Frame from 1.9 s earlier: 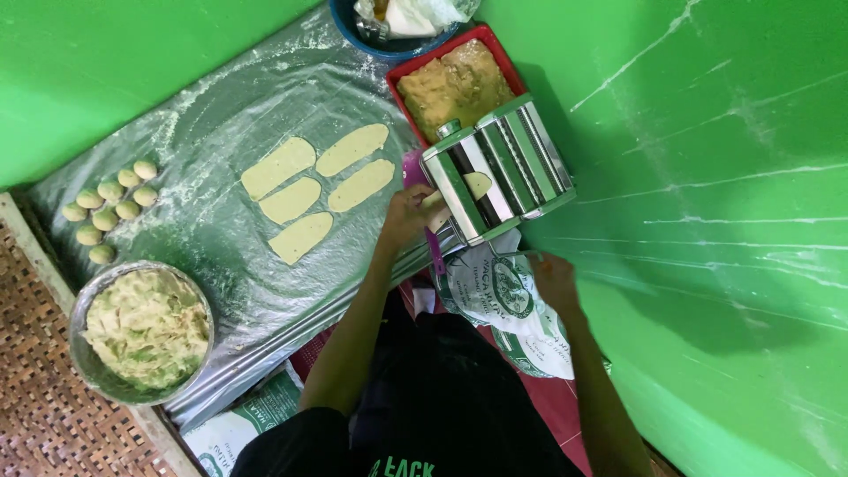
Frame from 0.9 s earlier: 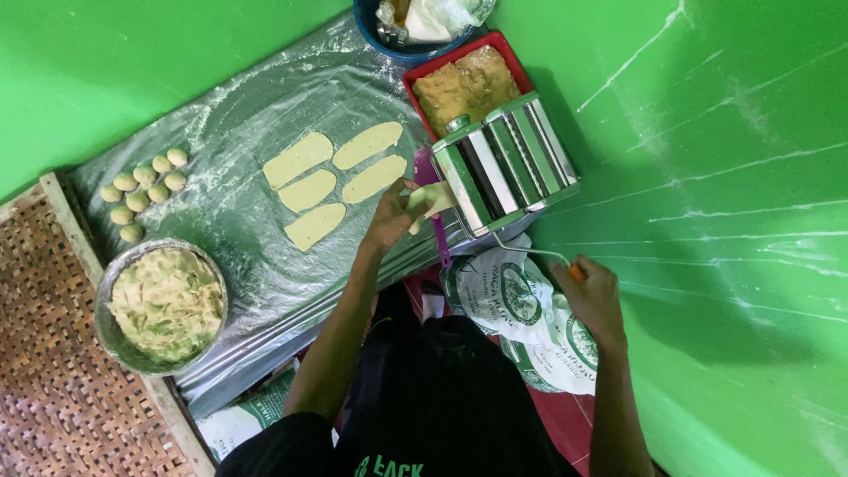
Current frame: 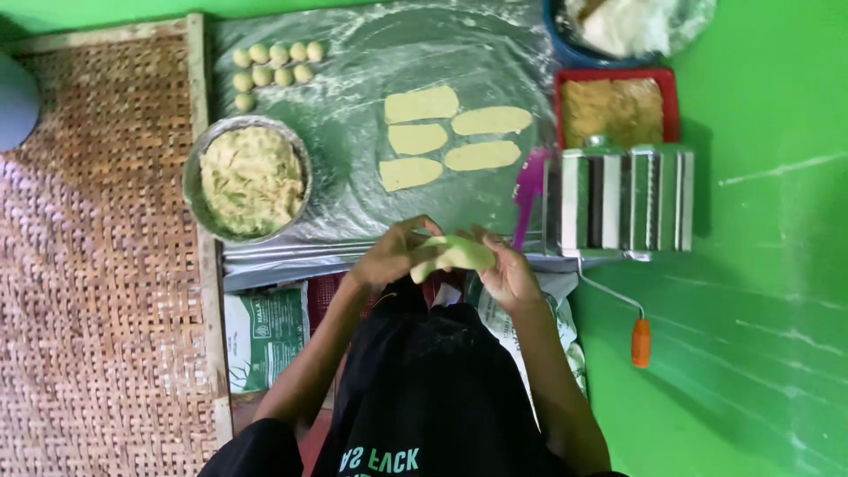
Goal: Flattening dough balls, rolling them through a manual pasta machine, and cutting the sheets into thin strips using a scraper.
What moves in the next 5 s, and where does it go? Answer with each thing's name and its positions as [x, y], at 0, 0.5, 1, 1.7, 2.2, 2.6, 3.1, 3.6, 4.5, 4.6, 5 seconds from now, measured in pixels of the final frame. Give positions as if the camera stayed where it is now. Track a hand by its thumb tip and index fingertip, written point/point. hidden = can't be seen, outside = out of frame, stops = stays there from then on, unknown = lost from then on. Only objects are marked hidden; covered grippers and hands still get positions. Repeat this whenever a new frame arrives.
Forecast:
flattened dough sheet: [452, 254] [409, 191] [416, 202] [426, 217] [426, 210] [419, 212] stops
pink plastic scraper: [527, 193] [527, 193] [527, 193] [527, 193] [523, 190] [519, 207] [476, 218] [447, 224] [447, 219] [449, 219] [454, 217]
left hand: [446, 256]/[448, 242] [375, 179]/[365, 172] [372, 189]/[369, 176] [380, 204]/[371, 192] [389, 223]/[386, 207] [393, 226]/[393, 209] [439, 223]/[441, 200] stops
right hand: [485, 235]/[474, 223] [433, 181]/[435, 171] [440, 183]/[445, 174] [456, 209]/[459, 200] [498, 219]/[509, 204] [506, 228]/[524, 207] [468, 239]/[473, 231] [442, 253]/[455, 236] stops

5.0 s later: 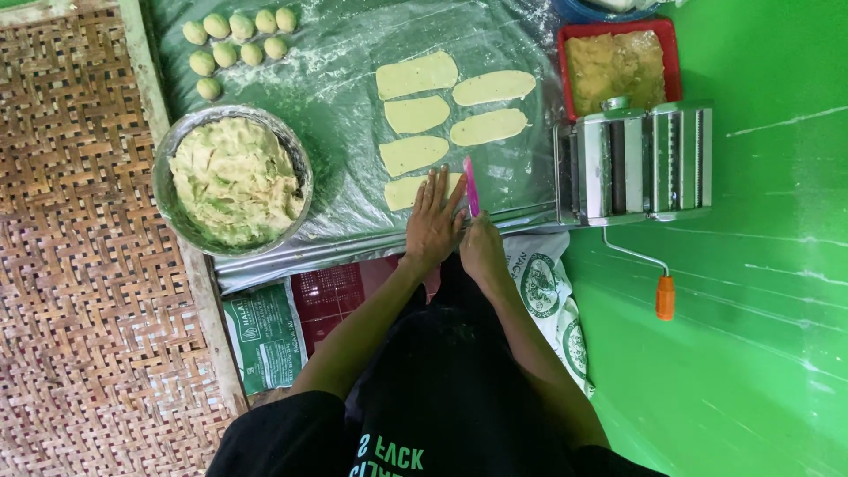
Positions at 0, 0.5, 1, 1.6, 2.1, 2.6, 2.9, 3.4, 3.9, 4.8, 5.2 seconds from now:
pink plastic scraper: [473, 196] [473, 198] [494, 195] [514, 203] [464, 202] [440, 200] [443, 199] [465, 202] [461, 201] [477, 204] [473, 212]
metal bowl of dough: [233, 180] [233, 180] [233, 180] [233, 180] [233, 180] [224, 185] [236, 183] [247, 178] [234, 191] [249, 190] [240, 187]
left hand: [466, 211]/[465, 176] [468, 210]/[466, 174] [470, 189]/[468, 166] [488, 176]/[488, 173] [264, 188]/[275, 188] [244, 188]/[177, 139] [254, 177]/[218, 152] [256, 173]/[234, 166] [234, 176]/[195, 161] [276, 168]/[251, 145] [295, 173]/[291, 165]
right hand: [468, 229]/[476, 216] [469, 233]/[477, 223] [492, 217]/[495, 215] [507, 224]/[504, 231] [462, 224]/[463, 240] [438, 224]/[435, 238] [442, 224]/[441, 238] [461, 231]/[457, 241] [451, 230]/[454, 244] [469, 230]/[470, 234] [469, 237]/[465, 241]

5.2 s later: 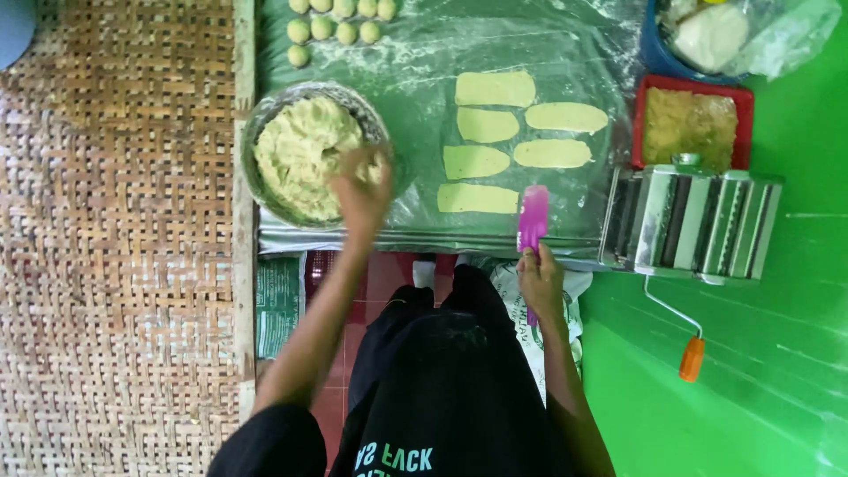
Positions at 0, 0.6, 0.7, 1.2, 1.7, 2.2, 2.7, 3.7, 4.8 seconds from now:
pink plastic scraper: [531, 229] [515, 220] [512, 219] [511, 214] [516, 202] [515, 211] [516, 208] [502, 214] [497, 216]
left hand: [382, 154]/[382, 145] [502, 219]/[510, 199] [501, 221]/[511, 200] [504, 222]/[511, 201] [501, 224]/[511, 199] [487, 215]/[505, 205] [487, 207]/[499, 191] [500, 212]/[504, 188] [494, 214]/[504, 187]
right hand: [527, 252]/[520, 255] [507, 249]/[512, 240] [503, 249]/[509, 239] [499, 242]/[512, 234] [503, 232]/[509, 225] [504, 243]/[509, 237] [500, 239]/[509, 233] [489, 245]/[497, 236] [486, 239]/[488, 242]

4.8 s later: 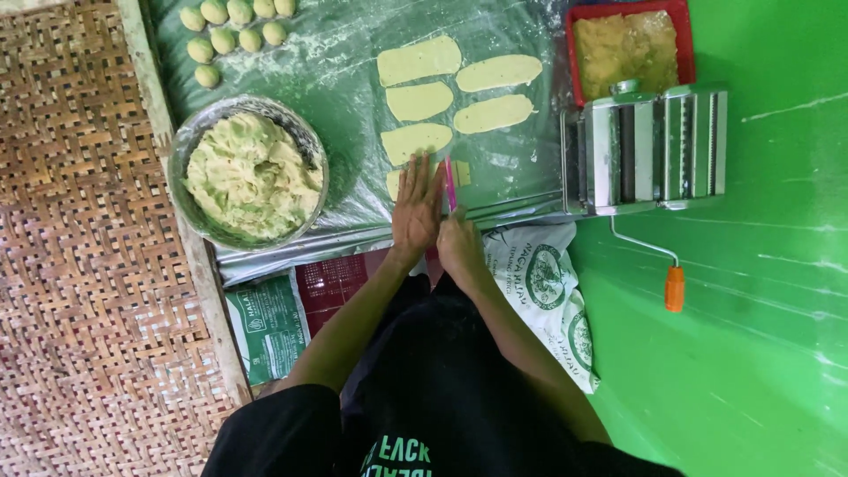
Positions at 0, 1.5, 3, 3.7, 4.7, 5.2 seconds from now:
left hand: [444, 191]/[446, 162] [433, 189]/[433, 164] [440, 192]/[440, 164] [434, 190]/[434, 165] [427, 191]/[427, 168] [428, 192]/[427, 168]
right hand: [444, 218]/[448, 220] [445, 218]/[454, 212] [440, 218]/[456, 204] [442, 218]/[454, 204] [445, 236]/[453, 230] [445, 220]/[459, 204]

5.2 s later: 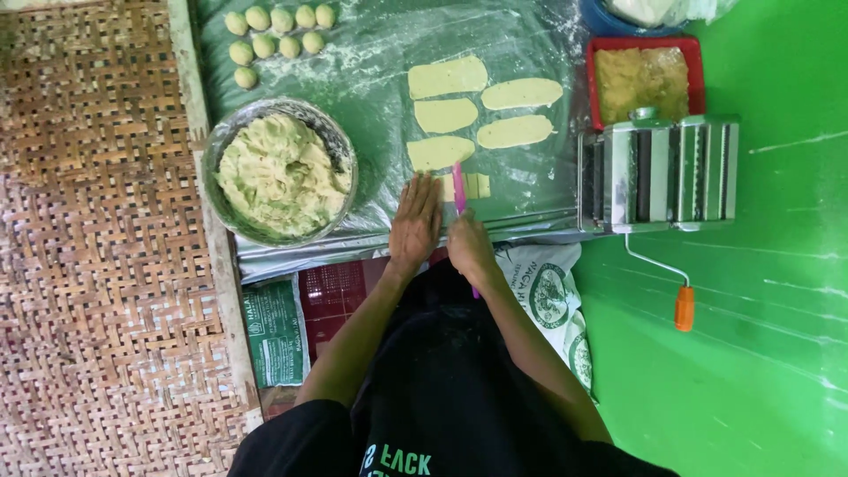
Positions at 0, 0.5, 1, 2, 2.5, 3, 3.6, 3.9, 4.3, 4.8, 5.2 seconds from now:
pink plastic scraper: [460, 199] [451, 203] [449, 203] [450, 200] [451, 199] [452, 217] [443, 206] [441, 207] [441, 209] [441, 204] [439, 201]
right hand: [453, 232]/[467, 217] [445, 231]/[457, 218] [443, 231]/[454, 220] [439, 228]/[451, 218] [442, 224]/[451, 220] [447, 245]/[454, 241] [443, 231]/[451, 221] [436, 234]/[448, 221] [436, 234]/[448, 221] [429, 233]/[448, 218] [424, 232]/[445, 216]

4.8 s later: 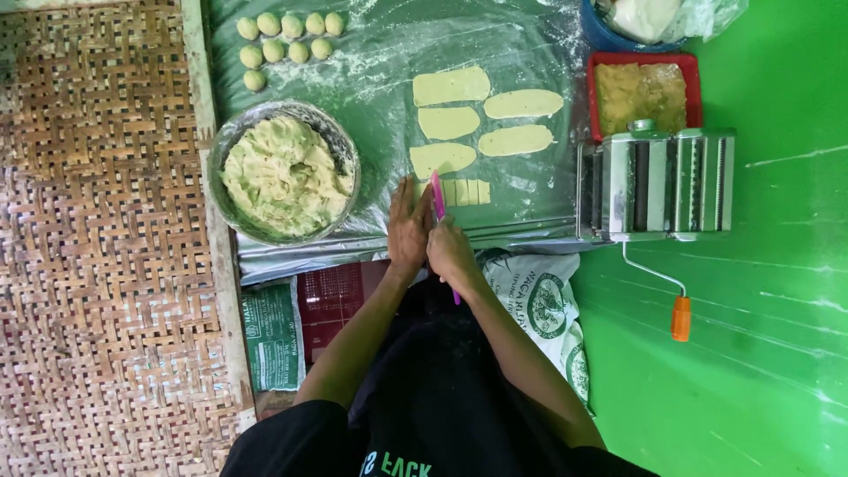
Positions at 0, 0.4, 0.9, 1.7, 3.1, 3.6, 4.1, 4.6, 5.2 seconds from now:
right hand: [428, 235]/[446, 222] [423, 234]/[444, 220] [437, 230]/[447, 226] [436, 225]/[443, 223] [430, 227]/[446, 218] [427, 234]/[438, 227] [427, 234]/[442, 219] [427, 234]/[434, 233] [411, 258]/[423, 243]

